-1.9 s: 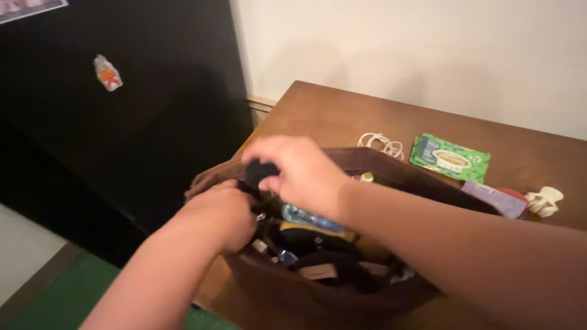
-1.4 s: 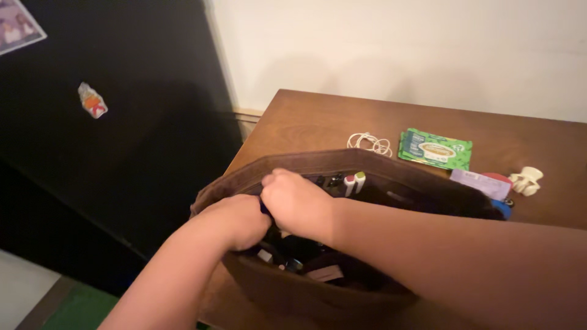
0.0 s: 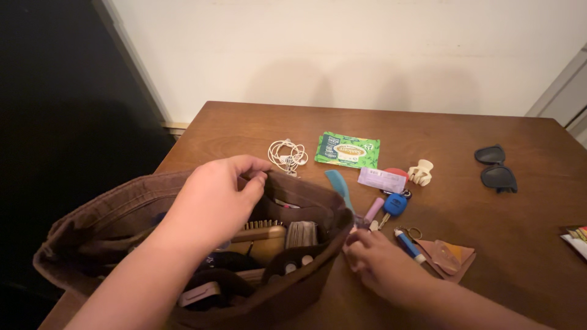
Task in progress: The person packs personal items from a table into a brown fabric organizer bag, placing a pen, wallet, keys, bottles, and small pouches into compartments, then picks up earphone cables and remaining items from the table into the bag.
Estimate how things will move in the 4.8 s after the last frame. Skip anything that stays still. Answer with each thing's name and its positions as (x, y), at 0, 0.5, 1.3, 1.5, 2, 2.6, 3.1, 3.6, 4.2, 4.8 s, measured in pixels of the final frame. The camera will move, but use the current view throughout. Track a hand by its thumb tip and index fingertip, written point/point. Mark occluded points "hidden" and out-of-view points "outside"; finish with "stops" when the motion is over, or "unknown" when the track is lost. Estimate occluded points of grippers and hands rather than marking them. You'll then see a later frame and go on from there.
brown fabric organizer bag: (202, 249) (199, 253) (208, 256) (198, 253) (206, 258) (230, 260) (227, 259) (237, 262) (201, 248) (201, 248)
pink rectangular tube: (350, 246) (353, 250) (417, 294) (433, 305) (274, 172) (113, 220) (122, 227) (128, 245) (136, 239) (145, 230)
left hand: (264, 180)/(265, 173) (286, 186)/(292, 172) (269, 192)/(278, 175) (274, 191)/(285, 176) (277, 188)/(276, 161) (88, 237)/(90, 222) (87, 238)/(92, 222) (93, 243)/(101, 224) (217, 163)/(199, 122) (378, 202)/(365, 155)
right hand: (360, 273)/(350, 258) (358, 262)/(351, 236) (415, 306)/(408, 278) (420, 268)/(421, 259) (298, 143)/(299, 146) (152, 205)/(146, 188) (151, 215)/(136, 204) (137, 248)/(138, 246) (247, 147)/(237, 140) (458, 253)/(450, 231)

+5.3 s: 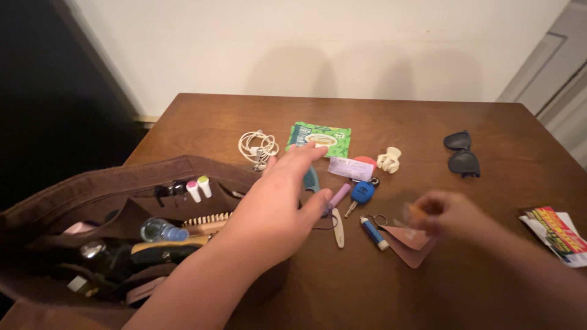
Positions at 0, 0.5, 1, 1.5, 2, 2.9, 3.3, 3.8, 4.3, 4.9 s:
brown fabric organizer bag: (138, 246) (138, 246) (169, 250) (166, 262) (166, 266) (183, 260) (192, 257) (142, 253) stops
clear case with orange lid: (415, 218) (345, 139) (232, 178) (115, 192) (109, 178) (85, 219) (90, 218) (97, 217) (103, 216) (103, 216)
pink triangular leather pouch: (410, 246) (410, 246) (410, 246) (410, 246) (410, 246) (410, 246) (410, 246) (410, 246) (410, 246) (406, 194)
left hand: (329, 193)/(323, 146) (162, 175)/(168, 166) (87, 240)/(87, 237) (66, 247)/(77, 245) (104, 267)/(108, 258) (98, 276)/(106, 261) (82, 271)/(105, 256) (143, 181)/(156, 168) (355, 226)/(366, 178) (366, 219)/(358, 161)
right hand: (409, 216)/(414, 213) (364, 133)/(352, 129) (269, 165)/(261, 154) (154, 185)/(148, 169) (150, 172)/(145, 156) (123, 209)/(104, 207) (152, 220)/(120, 218) (247, 144)/(225, 139) (428, 219)/(427, 211) (411, 191)/(407, 196)

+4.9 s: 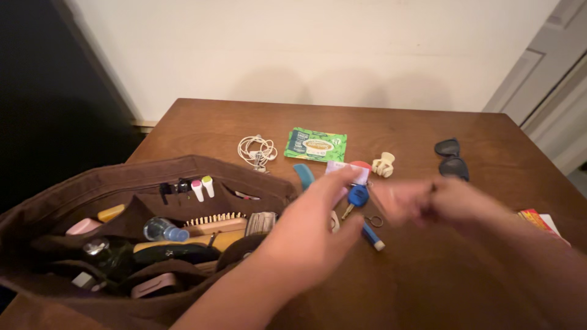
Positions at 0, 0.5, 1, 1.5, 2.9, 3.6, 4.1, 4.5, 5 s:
brown fabric organizer bag: (147, 248) (147, 248) (147, 248) (147, 248) (147, 248) (147, 248) (147, 248) (147, 248) (179, 259)
pink triangular leather pouch: (396, 199) (231, 161) (156, 166) (127, 171) (134, 178) (133, 166) (169, 197) (197, 221) (125, 162)
left hand: (359, 219)/(350, 166) (240, 169)/(253, 164) (166, 178)/(189, 166) (133, 201)/(166, 170) (131, 177)/(162, 172) (134, 168)/(164, 162) (167, 193)/(191, 190) (181, 228)/(190, 218) (104, 262)/(105, 246)
right hand: (401, 196)/(397, 201) (266, 180)/(267, 155) (193, 191)/(182, 152) (184, 148)/(172, 124) (192, 174)/(193, 161) (189, 177)/(167, 162) (201, 169)/(199, 155) (215, 206)/(214, 190) (156, 160)/(163, 145)

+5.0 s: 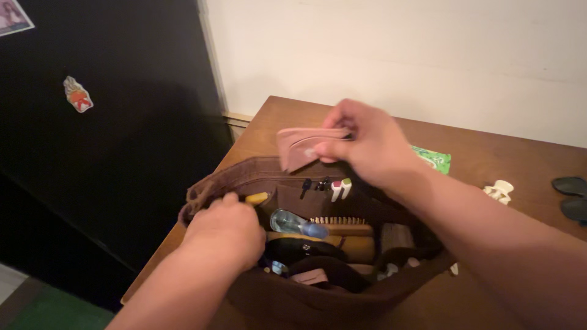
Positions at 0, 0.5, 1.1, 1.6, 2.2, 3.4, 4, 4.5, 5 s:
brown fabric organizer bag: (316, 243) (320, 241) (320, 245) (321, 246) (322, 224) (294, 235) (310, 235) (332, 231) (319, 237)
pink triangular leather pouch: (307, 147) (228, 186) (237, 193) (245, 199) stops
slim white folding tool: (454, 269) (454, 269) (454, 269) (454, 269) (454, 269) (447, 258) (458, 224) (429, 167) (341, 147)
left hand: (253, 231)/(247, 216) (268, 248)/(248, 237) (264, 245)/(252, 248) (220, 189)/(220, 155) (195, 199)/(195, 192) (264, 207)/(249, 217) (280, 210)/(263, 211) (408, 175)/(397, 151) (278, 182)/(271, 150)
right hand: (321, 148)/(327, 135) (246, 176)/(242, 171) (246, 206)/(248, 205) (316, 165)/(312, 141) (434, 178)/(430, 177) (462, 274)/(470, 273) (478, 215)/(471, 214) (457, 166)/(443, 169) (357, 136)/(350, 133)

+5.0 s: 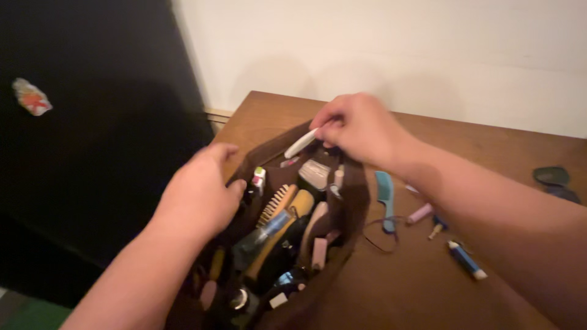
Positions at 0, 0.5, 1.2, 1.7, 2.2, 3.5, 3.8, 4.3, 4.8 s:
brown fabric organizer bag: (280, 234) (274, 228) (274, 226) (270, 235) (258, 238) (257, 239) (254, 237) (262, 237) (267, 230)
slim white folding tool: (303, 143) (279, 167) (290, 164) hidden hidden hidden hidden hidden hidden
blue keychain tube: (467, 260) (467, 260) (467, 260) (467, 260) (456, 261) (269, 167) (261, 171) (264, 168) (268, 164)
left hand: (240, 179)/(234, 147) (235, 197)/(237, 177) (234, 200)/(230, 198) (230, 226)/(227, 228) (222, 217)/(216, 222) (227, 222)/(220, 228) (227, 223)/(218, 229) (227, 224)/(219, 232) (232, 188)/(222, 196)
right hand: (322, 132)/(316, 128) (283, 170)/(281, 167) (414, 168)/(407, 171) (341, 226)/(321, 220) (456, 281)/(465, 258) (279, 168)/(283, 161) (258, 180)/(270, 170) (261, 177)/(260, 178) (342, 208)/(341, 173)

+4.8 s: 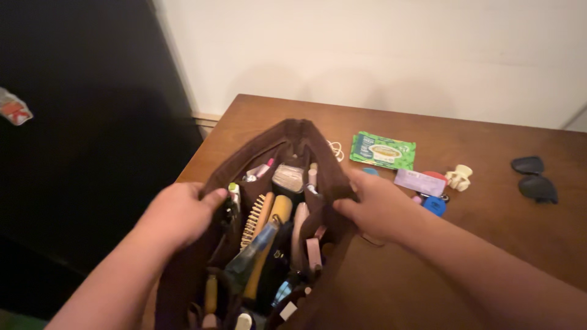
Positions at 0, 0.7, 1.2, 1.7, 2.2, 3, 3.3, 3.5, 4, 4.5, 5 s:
brown fabric organizer bag: (261, 231) (295, 217) stops
green wipes packet: (382, 152) (382, 152) (382, 152) (387, 153) (395, 128) (290, 120) (270, 210) (268, 226) (260, 229) (279, 207) (279, 207)
left hand: (224, 192)/(215, 201) (233, 163)/(203, 127) (428, 190)/(425, 148) (384, 174)/(387, 134) (304, 167)/(296, 138) (305, 224)/(266, 199) (321, 239)/(287, 224) (331, 257)/(283, 223) (325, 254)/(274, 211) (346, 165)/(355, 148) (436, 207)/(445, 194)
right hand: (333, 205)/(331, 171) (369, 148)/(365, 158) (393, 158)/(397, 132) (396, 169)/(401, 142) (400, 130)/(396, 130) (324, 112)/(306, 105) (285, 175)/(275, 181) (281, 196)/(271, 210) (277, 214)/(260, 217) (393, 119)/(380, 116) (393, 161)/(401, 141)

